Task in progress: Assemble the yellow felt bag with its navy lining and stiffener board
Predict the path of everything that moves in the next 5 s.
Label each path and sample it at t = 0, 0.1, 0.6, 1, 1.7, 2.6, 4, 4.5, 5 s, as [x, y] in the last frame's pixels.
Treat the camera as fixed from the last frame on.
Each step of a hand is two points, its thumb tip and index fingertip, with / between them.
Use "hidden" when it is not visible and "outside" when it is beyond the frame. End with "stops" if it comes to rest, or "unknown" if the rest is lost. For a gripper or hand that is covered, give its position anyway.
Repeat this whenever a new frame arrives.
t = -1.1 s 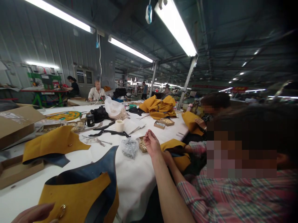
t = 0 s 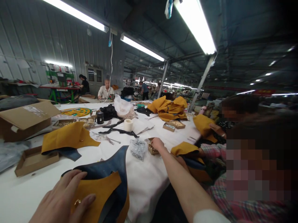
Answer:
yellow felt bag with navy lining: [98, 189] [100, 188] [92, 202] [90, 213] [94, 213] [99, 205] [122, 174] [131, 171] outside
left hand: [88, 190]/[86, 174] [93, 183]/[92, 171] [104, 165]/[96, 159] [109, 178]/[101, 166] [87, 199]/[96, 165] [100, 187]/[101, 154] unknown
right hand: [151, 145]/[152, 145] [152, 145]/[152, 145] [148, 131]/[149, 135] [115, 147]/[115, 153] [129, 151]/[129, 155] [128, 155]/[132, 153] [126, 165]/[129, 165] [138, 155]/[138, 161] [139, 158]/[139, 159]

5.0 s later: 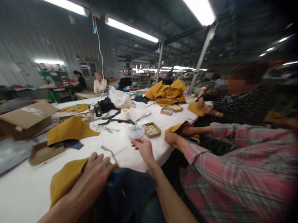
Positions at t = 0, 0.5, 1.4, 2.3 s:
yellow felt bag with navy lining: [109, 192] outside [100, 218] [87, 187]
left hand: [112, 168]/[110, 169] [97, 201]/[103, 193] [100, 188]/[104, 186] [81, 162]/[89, 161]
right hand: [131, 140]/[132, 141] [107, 181]/[102, 182] [108, 175]/[102, 180] [134, 143]/[132, 144]

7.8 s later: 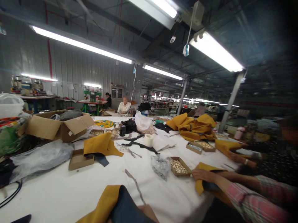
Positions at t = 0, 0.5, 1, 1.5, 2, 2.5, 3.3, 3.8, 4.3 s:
yellow felt bag with navy lining: [116, 208] outside outside outside outside outside outside [124, 217] [122, 207]
right hand: [129, 209]/[138, 221] [133, 213]/[137, 221] [166, 172]/[163, 174] outside outside/[91, 213] unknown

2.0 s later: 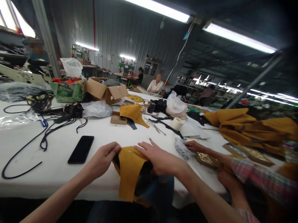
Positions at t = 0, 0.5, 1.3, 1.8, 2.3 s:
yellow felt bag with navy lining: [140, 175] [146, 173] [148, 164] [157, 160] [152, 156]
left hand: [123, 146]/[120, 156] [136, 181]/[131, 141] [148, 132]/[145, 139] [151, 132]/[146, 138] [157, 127]/[151, 133]

